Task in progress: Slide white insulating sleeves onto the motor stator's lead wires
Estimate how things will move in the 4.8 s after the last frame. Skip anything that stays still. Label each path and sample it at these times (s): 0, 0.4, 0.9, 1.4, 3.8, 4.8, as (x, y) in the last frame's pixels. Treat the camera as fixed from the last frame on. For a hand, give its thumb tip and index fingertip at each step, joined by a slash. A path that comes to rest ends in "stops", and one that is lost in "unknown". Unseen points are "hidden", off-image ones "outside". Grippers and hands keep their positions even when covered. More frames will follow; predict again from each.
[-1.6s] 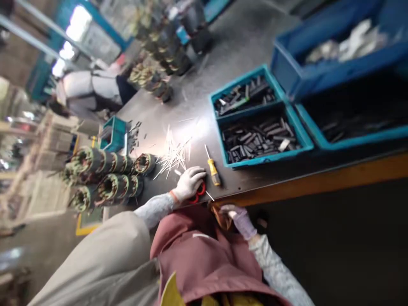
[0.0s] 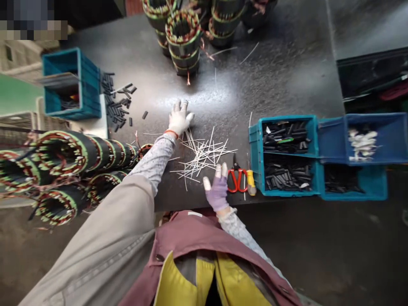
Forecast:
bunch of thin white sleeves: (203, 156) (202, 160) (196, 169) (198, 185) hidden hidden
left hand: (195, 121)/(191, 108) (201, 181)/(203, 156) (196, 179)/(187, 162) (194, 204)/(186, 203) (73, 171)/(65, 163) (111, 180)/(120, 172)
right hand: (209, 176)/(220, 164) (209, 143)/(215, 133) (190, 146)/(189, 138) (189, 167)/(185, 163) (109, 165)/(98, 145) (113, 160)/(106, 158)

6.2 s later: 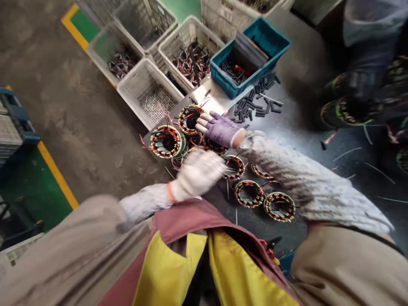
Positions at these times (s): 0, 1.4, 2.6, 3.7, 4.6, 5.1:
black marker pen: hidden hidden hidden (316, 281) (323, 222) (338, 195)
copper-wound motor stator: hidden (162, 137) (259, 132) stops
right hand: (207, 128)/(196, 127) (265, 184)/(267, 169) unknown

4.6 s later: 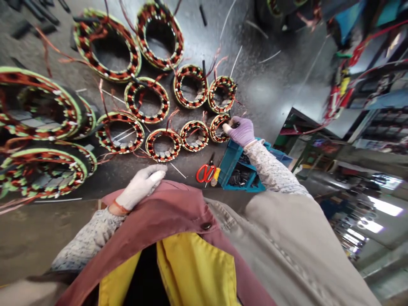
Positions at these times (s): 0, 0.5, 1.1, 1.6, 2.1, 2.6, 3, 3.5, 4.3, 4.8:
black marker pen: (233, 125) (235, 90) (207, 76) (180, 15) outside (132, 39) (161, 91) (217, 133) (185, 138) (178, 152)
left hand: (166, 172)/(167, 171) (160, 167)/(162, 167) (154, 167)/(159, 166) (142, 167)/(151, 164) (133, 167)/(145, 165) (128, 171)/(139, 167) (126, 179)/(134, 173) (133, 184)/(140, 179) (124, 186)/(131, 182) (117, 189)/(127, 184)
right hand: (225, 127)/(231, 129) (226, 92)/(232, 94) (200, 81)/(206, 83) (171, 25)/(179, 30) (128, 10)/(137, 15) (116, 60)/(128, 63) (156, 97)/(162, 97) (204, 133)/(212, 136) (171, 139)/(183, 142) (159, 147)/(172, 149)

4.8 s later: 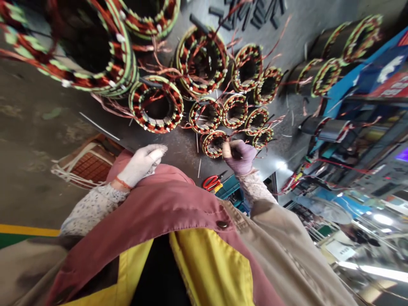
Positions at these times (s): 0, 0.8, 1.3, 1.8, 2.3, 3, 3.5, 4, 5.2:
black marker pen: (235, 152) (282, 115) (269, 133) (263, 142) (199, 80) (204, 165) (190, 120) (119, 102) (229, 95)
copper-wound motor stator: (206, 116) (206, 116) (206, 116) (238, 93) (241, 102) stops
copper-wound motor stator: (233, 150) (233, 150) (240, 143) (248, 135) stops
copper-wound motor stator: (249, 155) (249, 155) (257, 153) (265, 151) stops
copper-wound motor stator: (235, 111) (235, 111) (235, 111) (260, 98) stops
copper-wound motor stator: (263, 138) (263, 138) (263, 138) (278, 130) stops
copper-wound motor stator: (156, 104) (156, 104) (156, 104) (156, 104) (158, 109) (182, 141) (187, 143) stops
copper-wound motor stator: (202, 60) (202, 60) (202, 60) (202, 60) (197, 67) (208, 162) stops
copper-wound motor stator: (70, 38) (70, 38) (70, 38) (70, 38) (70, 38) (70, 38) (77, 28) hidden (205, 45)
copper-wound motor stator: hidden hidden hidden hidden hidden hidden hidden (87, 55) (236, 63)
left hand: (166, 150)/(167, 150) (173, 147)/(172, 146) (198, 134)/(176, 105) (215, 121)/(206, 100) (155, 131)/(159, 133) (176, 158)/(173, 158) (81, 88)/(106, 100) unknown
right hand: (224, 140)/(226, 147) (275, 104)/(270, 111) unknown

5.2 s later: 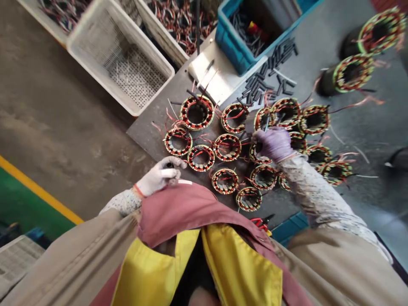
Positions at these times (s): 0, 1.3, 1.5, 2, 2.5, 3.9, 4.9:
black marker pen: (259, 144) (257, 143) (289, 160) (304, 140) (267, 142) (349, 104) (302, 169)
copper-wound motor stator: (235, 118) (233, 116) (226, 117) stops
copper-wound motor stator: (261, 122) (288, 108) stops
left hand: (178, 169)/(175, 165) (232, 137)/(230, 134) (236, 154)/(236, 151) (232, 178)/(233, 174) (233, 180)/(232, 175) (236, 179)/(234, 175) (218, 180)/(215, 184)
right hand: (258, 145)/(255, 141) (249, 153)/(243, 149) (282, 151)/(281, 144) (282, 134)/(289, 141) (258, 138)/(263, 145) (327, 95)/(339, 106) (285, 160)/(290, 168)

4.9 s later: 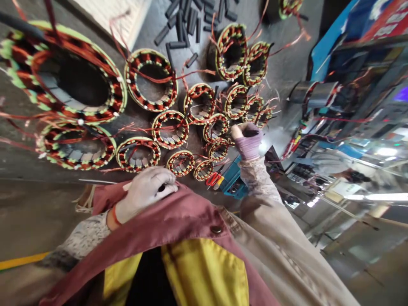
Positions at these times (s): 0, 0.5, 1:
black marker pen: (246, 133) (244, 131) (231, 128)
left hand: (174, 180)/(172, 182) (170, 172)/(167, 177) (168, 169)/(163, 173)
right hand: (232, 126)/(236, 133) (231, 122)/(236, 130) (219, 124)/(224, 129)

